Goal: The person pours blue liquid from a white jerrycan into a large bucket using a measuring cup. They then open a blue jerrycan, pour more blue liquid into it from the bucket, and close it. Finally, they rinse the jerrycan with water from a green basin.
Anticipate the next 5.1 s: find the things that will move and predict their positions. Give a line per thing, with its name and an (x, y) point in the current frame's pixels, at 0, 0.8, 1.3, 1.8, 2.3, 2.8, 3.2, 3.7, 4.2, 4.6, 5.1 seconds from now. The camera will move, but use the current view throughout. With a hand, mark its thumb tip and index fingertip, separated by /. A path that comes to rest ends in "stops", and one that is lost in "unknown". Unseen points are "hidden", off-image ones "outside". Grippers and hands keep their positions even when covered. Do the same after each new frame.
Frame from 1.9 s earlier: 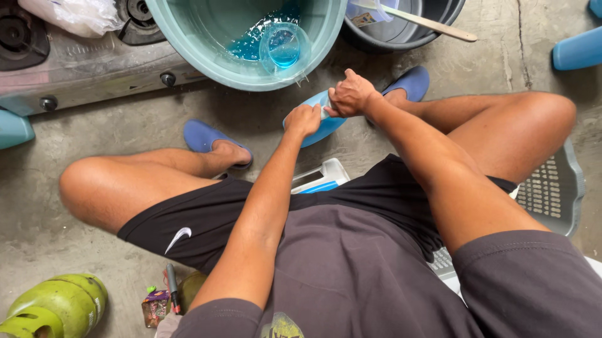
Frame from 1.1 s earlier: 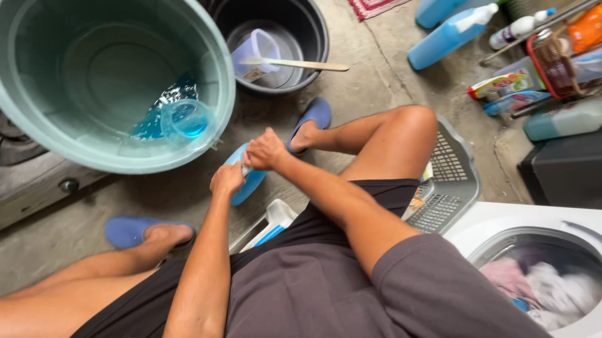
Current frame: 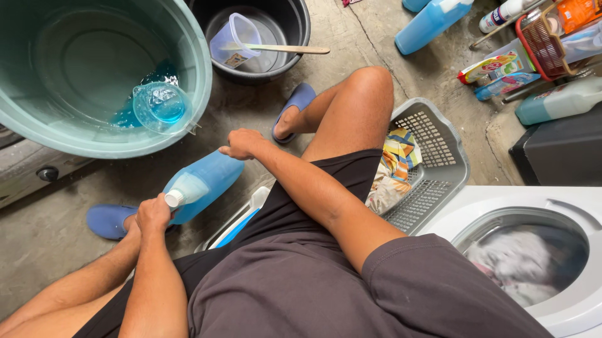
blue jerrycan with white cap: (202, 185) (199, 184) (206, 173) (213, 162) (208, 162) (212, 161) (213, 164) (216, 161) (289, 107) (395, 3) outside
left hand: (162, 192)/(171, 207) (164, 191)/(175, 201) (198, 164)/(204, 182) (206, 145)/(212, 168) (188, 156)/(188, 161) (193, 162)/(189, 163) (222, 163)/(214, 175) (231, 163)/(217, 171) (310, 107)/(303, 114) outside outside
right hand: (216, 150)/(235, 152) (224, 156)/(239, 154) (215, 151)/(222, 148) (230, 145)/(226, 141) (246, 136)/(250, 139) (253, 124)/(251, 120) (243, 65)/(240, 52) (253, 94)/(256, 87) (347, 79)/(349, 81) (460, 76)/(460, 80) (503, 31)/(498, 31)

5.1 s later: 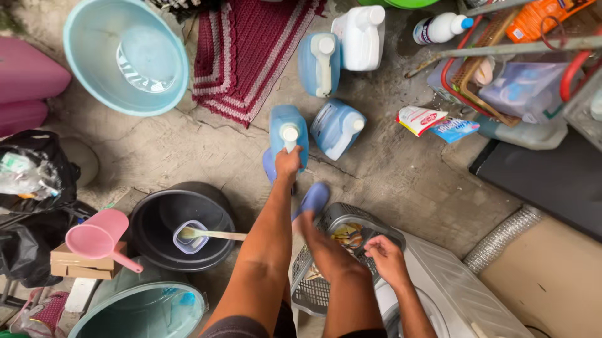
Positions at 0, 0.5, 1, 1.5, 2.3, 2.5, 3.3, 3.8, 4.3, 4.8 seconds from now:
blue jerrycan with white cap: (288, 134) (293, 110) (288, 119) stops
left hand: (303, 139)/(301, 147) (307, 109)/(307, 116) (283, 178)/(276, 181) (272, 295)/(275, 293) outside/(245, 334) outside (193, 305)/(209, 299) (163, 301)/(186, 296) (192, 294)/(212, 292) (250, 328)/(263, 312)
right hand: (368, 245)/(364, 244) (373, 223)/(371, 223) (394, 193)/(393, 190) (338, 206)/(349, 210) (268, 259)/(272, 248) (233, 266)/(242, 254) outside outside outside (164, 246)/(161, 236)

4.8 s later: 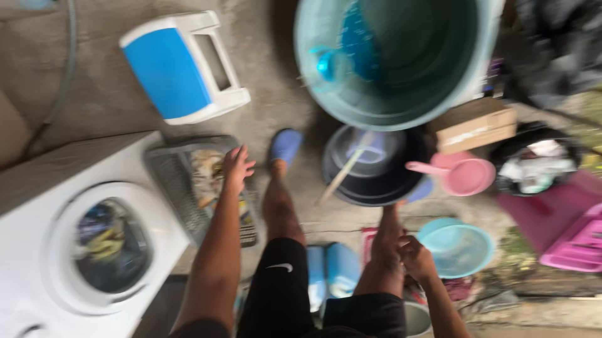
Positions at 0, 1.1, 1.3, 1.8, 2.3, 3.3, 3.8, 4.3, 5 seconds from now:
white step stool with blue top: (183, 68) (173, 86) (174, 98) (378, 323) outside (288, 285) (294, 250) (299, 240) (299, 242)
left hand: (244, 141)/(239, 142) (98, 35)/(127, 36) (121, 87)/(141, 75) outside outside (360, 309)/(351, 301) (345, 285)/(344, 276) (344, 277)/(345, 267) (336, 294)/(337, 283)
right hand: (395, 246)/(400, 237) (306, 278)/(307, 275) (295, 296)/(296, 293) outside outside (294, 333)/(277, 328) (320, 281)/(302, 272) (327, 267)/(309, 257) (307, 281)/(303, 278)

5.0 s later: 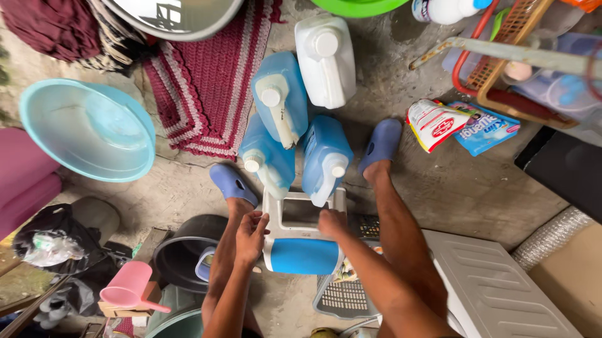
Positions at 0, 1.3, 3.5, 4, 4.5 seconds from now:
green plastic bucket: (360, 6) (360, 6) (360, 6) (360, 6) outside
left hand: (268, 209)/(265, 207) (551, 154)/(446, 103) (476, 172)/(424, 163) outside outside
right hand: (312, 218)/(318, 216) outside unknown

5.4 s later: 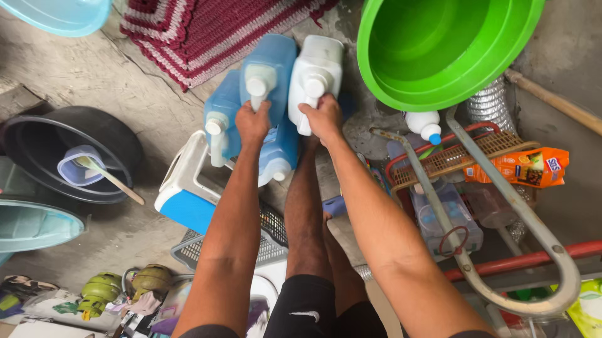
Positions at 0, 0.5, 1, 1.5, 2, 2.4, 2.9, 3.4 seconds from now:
blue jerrycan with white cap: (266, 77) (270, 78) (291, 100) (316, 127) hidden hidden hidden hidden
green plastic bucket: (444, 45) (444, 45) (445, 39) (434, 82) (466, 242) outside outside outside
left hand: (271, 87)/(264, 89) (273, 76)/(237, 59) outside (427, 27)/(370, 42) (386, 239)/(340, 228) unknown
right hand: (290, 93)/(307, 85) (423, 73)/(427, 72) (495, 56)/(484, 60) (524, 96)/(523, 113) (593, 337)/(560, 321) outside outside outside

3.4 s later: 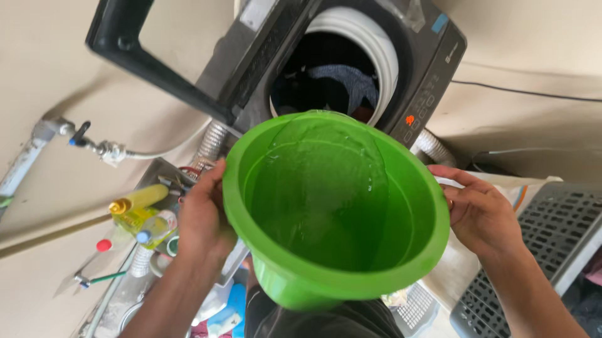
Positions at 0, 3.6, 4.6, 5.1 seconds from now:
green plastic bucket: (334, 208) hidden (95, 336) (131, 297)
right hand: (455, 190)/(432, 165) (438, 121)/(445, 105) (32, 332)/(46, 321) unknown

